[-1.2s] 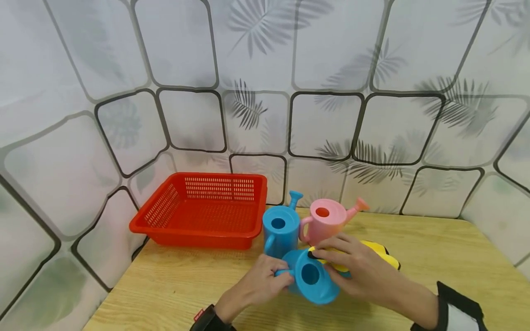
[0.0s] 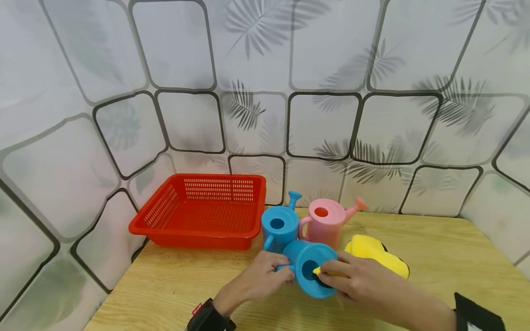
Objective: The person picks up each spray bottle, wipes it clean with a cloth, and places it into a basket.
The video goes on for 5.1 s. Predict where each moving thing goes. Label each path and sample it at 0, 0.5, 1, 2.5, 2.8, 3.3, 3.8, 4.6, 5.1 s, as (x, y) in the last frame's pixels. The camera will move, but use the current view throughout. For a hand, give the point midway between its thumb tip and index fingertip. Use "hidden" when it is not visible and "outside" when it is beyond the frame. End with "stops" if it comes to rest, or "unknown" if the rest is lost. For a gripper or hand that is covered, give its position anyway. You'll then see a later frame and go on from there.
blue watering can: (311, 268) (309, 266) (310, 270) (308, 270) (308, 271) (309, 276) (318, 280) (330, 285) (329, 285)
yellow and black cloth: (373, 257) (371, 261) (365, 261) (362, 267) (357, 269) (352, 279) (355, 274) (363, 278) (362, 279)
left hand: (290, 276) (284, 273) (284, 277) (283, 272) (285, 277) (287, 283) (299, 298) (312, 306) (309, 308)
right hand: (325, 285) (315, 303) (322, 293) (326, 306) (330, 295) (334, 283) (340, 261) (321, 251) (319, 261)

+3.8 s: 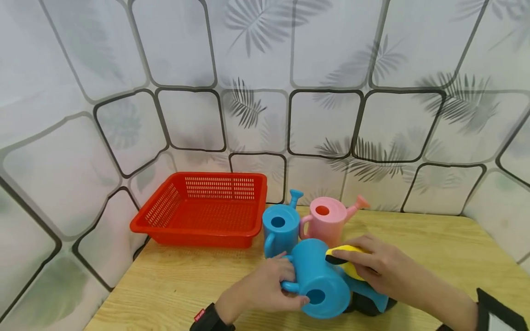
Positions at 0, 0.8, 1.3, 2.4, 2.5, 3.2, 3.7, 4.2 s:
blue watering can: (319, 279) (331, 284) (330, 284) (317, 265) (317, 264) (320, 272) (322, 280) (322, 280)
yellow and black cloth: (356, 273) (364, 276) (364, 278) (356, 262) (356, 262) (351, 287) (358, 279) (358, 276)
left hand: (300, 297) (313, 304) (310, 307) (301, 299) (301, 299) (302, 302) stops
right hand: (341, 260) (322, 250) (320, 260) (318, 306) (318, 306) (319, 287) (322, 258) (327, 248)

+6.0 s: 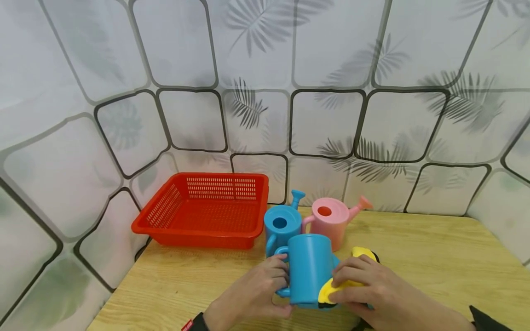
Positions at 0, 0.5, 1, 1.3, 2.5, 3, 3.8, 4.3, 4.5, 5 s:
blue watering can: (311, 269) (316, 276) (320, 283) (319, 283) (313, 273) (312, 274) (316, 278) (314, 276) (311, 274) (308, 274)
yellow and black cloth: (357, 271) (356, 278) (367, 280) (371, 281) (369, 268) (369, 269) (376, 276) (384, 273) (387, 275) (393, 282)
left hand: (293, 298) (298, 304) (302, 306) (303, 306) (296, 301) (293, 301) (297, 305) (295, 302) (293, 301) (289, 301)
right hand: (334, 306) (336, 287) (340, 262) (341, 256) (344, 292) (345, 302) (349, 272) (353, 280) (359, 292) (371, 306)

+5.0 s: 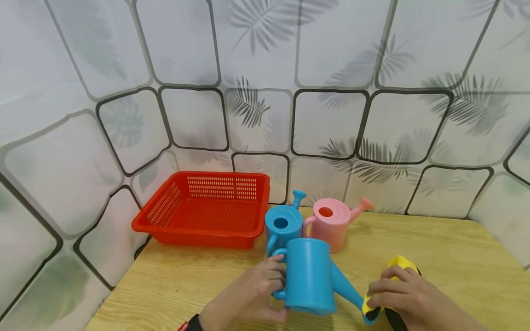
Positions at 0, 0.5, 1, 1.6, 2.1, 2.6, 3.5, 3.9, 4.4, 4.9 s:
blue watering can: (310, 275) (314, 283) (288, 241) (181, 193) (180, 209) stops
blue watering can: (283, 228) (283, 228) (283, 228) (283, 228) (283, 228) (283, 228) (283, 234) (282, 240) (282, 253) (307, 276)
yellow and black cloth: (396, 284) (400, 283) (404, 297) (405, 301) (405, 296) (398, 293) (387, 294) (388, 293) (384, 290) (345, 295)
left hand: (290, 301) (295, 305) (269, 278) (172, 206) (171, 221) (204, 217) (273, 258) (271, 250) (257, 246) (285, 254)
right hand: (373, 308) (364, 311) (386, 287) (385, 299) (384, 301) (374, 299) (387, 268) (387, 268) (375, 265) (309, 257)

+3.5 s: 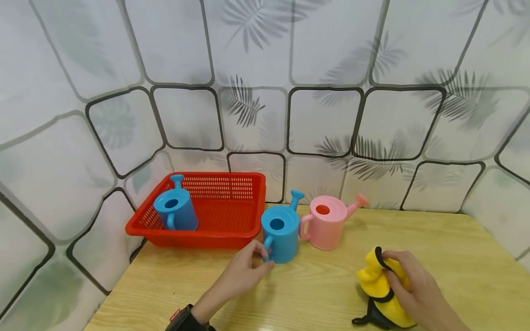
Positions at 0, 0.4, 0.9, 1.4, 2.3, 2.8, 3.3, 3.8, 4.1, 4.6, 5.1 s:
blue watering can: (281, 234) (280, 239) (279, 253) (306, 274) (303, 272) (298, 265) (298, 267) (298, 272) (299, 276) (300, 282) (298, 283)
yellow and black cloth: (384, 290) (385, 289) (382, 287) (344, 293) (355, 290) (354, 295) (353, 294) (352, 291) (351, 288) (347, 292) (347, 292)
left hand: (271, 258) (269, 249) (255, 246) (283, 254) (280, 254) (269, 248) (269, 250) (271, 252) (273, 255) (273, 259) (270, 259)
right hand: (384, 264) (384, 264) (372, 262) (308, 256) (293, 288) (287, 310) (287, 311) (289, 304) (292, 286) (303, 265) (305, 262)

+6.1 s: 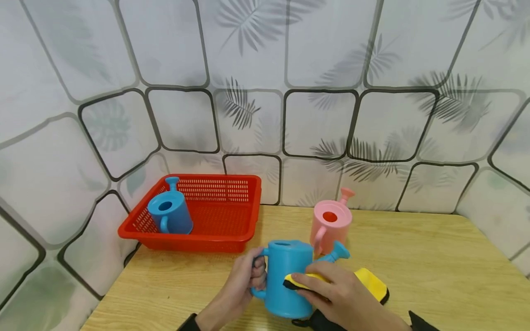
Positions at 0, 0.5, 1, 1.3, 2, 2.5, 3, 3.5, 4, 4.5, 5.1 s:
blue watering can: (289, 278) (283, 269) (282, 269) (282, 273) (287, 284) (287, 286) (281, 274) (273, 265) (271, 264) (276, 271) (285, 280)
yellow and black cloth: (352, 290) (350, 292) (349, 292) (350, 292) (343, 295) (339, 293) (345, 293) (352, 293) (352, 293) (350, 291) (338, 294)
left hand: (260, 257) (252, 251) (252, 251) (253, 252) (257, 261) (257, 262) (250, 254) (242, 249) (240, 249) (245, 254) (253, 261)
right hand: (293, 290) (291, 312) (290, 314) (293, 309) (306, 271) (312, 268) (304, 282) (299, 298) (298, 302) (302, 290) (312, 268)

